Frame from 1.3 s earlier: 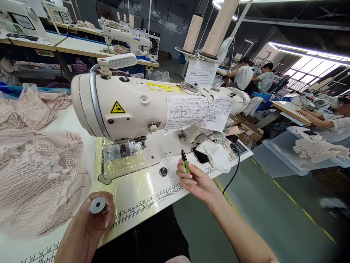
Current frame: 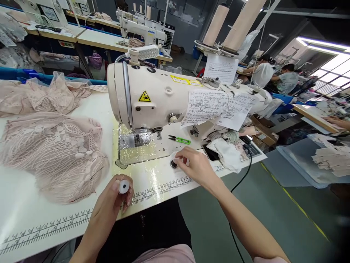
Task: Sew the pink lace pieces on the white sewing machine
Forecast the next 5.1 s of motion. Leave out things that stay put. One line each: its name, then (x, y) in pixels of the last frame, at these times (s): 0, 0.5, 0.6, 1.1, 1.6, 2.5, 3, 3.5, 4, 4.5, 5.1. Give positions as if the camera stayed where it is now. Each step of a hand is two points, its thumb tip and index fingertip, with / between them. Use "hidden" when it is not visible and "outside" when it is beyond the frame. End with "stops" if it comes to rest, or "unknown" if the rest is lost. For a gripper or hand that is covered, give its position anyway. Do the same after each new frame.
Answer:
small bobbin with pale thread: (124, 186) (139, 181) (142, 180) (152, 177) (149, 186) (140, 212) (141, 216) (141, 218) (137, 217) (139, 217) (141, 221)
metal bobbin case: (174, 164) (174, 163) (177, 162) (161, 175) (151, 176) (140, 210) (141, 213) (141, 215) (138, 215) (139, 214) (141, 219)
left hand: (120, 178)/(130, 189) (158, 174)/(154, 181) (160, 173)/(155, 175) (155, 180)/(145, 179) (148, 193)/(135, 191) (139, 213)/(138, 194) (143, 218)/(138, 199) (143, 217)/(139, 202) (139, 217)/(138, 210) (141, 218)/(137, 201) (141, 222)/(136, 214)
right hand: (178, 157)/(177, 157) (177, 167)/(175, 164) (178, 166)/(178, 162) (164, 178)/(162, 174) (153, 179)/(152, 177) (143, 240)/(141, 192) (156, 210)/(148, 214) (157, 211)/(151, 213) (154, 218)/(149, 222) (155, 219)/(150, 226) (161, 220)/(157, 228)

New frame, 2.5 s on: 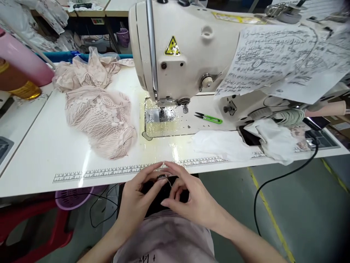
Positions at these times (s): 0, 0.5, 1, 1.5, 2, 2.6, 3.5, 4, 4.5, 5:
small bobbin with pale thread: (162, 178) (163, 181) (164, 183) (160, 181) (161, 181) (164, 186) (164, 188) (165, 187) (177, 202) (173, 192)
metal bobbin case: (163, 177) (163, 180) (164, 181) (161, 181) (162, 180) (164, 185) (165, 186) (165, 186) (177, 201) (172, 181)
left hand: (162, 179)/(161, 163) (165, 183)/(161, 168) (165, 183)/(162, 170) (162, 182)/(161, 176) (163, 183)/(160, 168) (163, 186)/(159, 179) (165, 187)/(164, 177) (165, 187)/(162, 183) (177, 202)/(185, 198) (167, 185)/(177, 175)
right hand: (165, 200)/(164, 162) (177, 179)/(170, 181) (179, 181)/(173, 181) (175, 186)/(170, 188) (176, 187)/(172, 191) (182, 189)/(178, 195) (181, 188)/(179, 195) (180, 192)/(177, 198) (184, 178)/(184, 185) (173, 187)/(175, 192)

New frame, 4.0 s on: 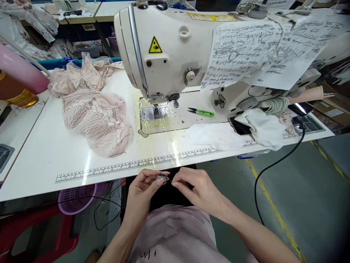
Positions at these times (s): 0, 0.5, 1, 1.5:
small bobbin with pale thread: (162, 178) (174, 190) (170, 182) (166, 174)
metal bobbin case: (162, 178) (174, 189) (169, 172) (167, 173)
left hand: (162, 177)/(159, 175) (174, 190)/(181, 186) (164, 176)/(172, 165) (166, 177)/(168, 167)
right hand: (176, 181)/(174, 187) (178, 168)/(179, 174) (169, 176)/(171, 182) (176, 171)/(176, 176)

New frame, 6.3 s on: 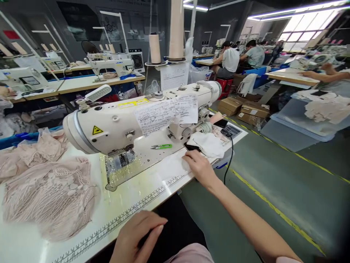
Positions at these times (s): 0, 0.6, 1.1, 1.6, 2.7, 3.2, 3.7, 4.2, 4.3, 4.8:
sheer white cloth: (178, 166) (199, 147) stops
left hand: (162, 226)/(171, 222) (117, 188)/(124, 186) (118, 161)/(118, 164) (118, 167)/(120, 168) (113, 164)/(112, 170) (113, 164)/(112, 171) (113, 164)/(113, 171) (113, 164)/(112, 170) (115, 165)/(114, 169) (119, 166)/(123, 164)
right hand: (190, 157)/(183, 158) (154, 162)/(151, 164) (133, 161)/(133, 163) (126, 162)/(123, 164) (129, 154)/(131, 150) (130, 156)/(132, 157) unknown

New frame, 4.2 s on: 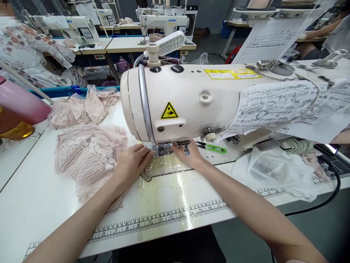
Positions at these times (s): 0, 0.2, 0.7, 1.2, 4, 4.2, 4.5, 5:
green thread snips: (213, 148) (213, 148) (213, 148) (205, 146) (204, 143) stops
pink lace piece: (91, 159) (91, 159) (91, 159) (91, 159) (91, 159) (91, 159) (91, 159) (103, 168)
left hand: (152, 152)/(149, 157) (154, 154)/(150, 156) (158, 156)/(161, 154) (147, 142)/(147, 146) (137, 143)/(136, 142) (122, 161)/(123, 157) (113, 174)/(116, 170) (126, 207)/(125, 189)
right hand: (171, 145)/(170, 148) (169, 145)/(169, 147) (160, 157)/(163, 161) (207, 145)/(205, 142) (167, 144)/(174, 151) (168, 144)/(175, 151) (169, 144)/(178, 152) (170, 144)/(173, 150)

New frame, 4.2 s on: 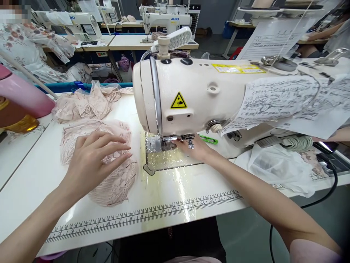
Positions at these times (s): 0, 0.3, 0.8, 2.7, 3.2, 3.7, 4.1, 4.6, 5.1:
pink lace piece: (107, 167) (107, 167) (98, 164) (154, 169) (153, 169) (154, 168) (155, 167) (152, 165) (150, 162)
left hand: (128, 153)/(128, 149) (119, 165)/(122, 162) (130, 198)/(130, 181) (170, 164)/(172, 148) (170, 164)/(172, 149) (169, 164)/(171, 148) (169, 165)/(171, 150) (148, 209)/(153, 199) (140, 202)/(151, 194)

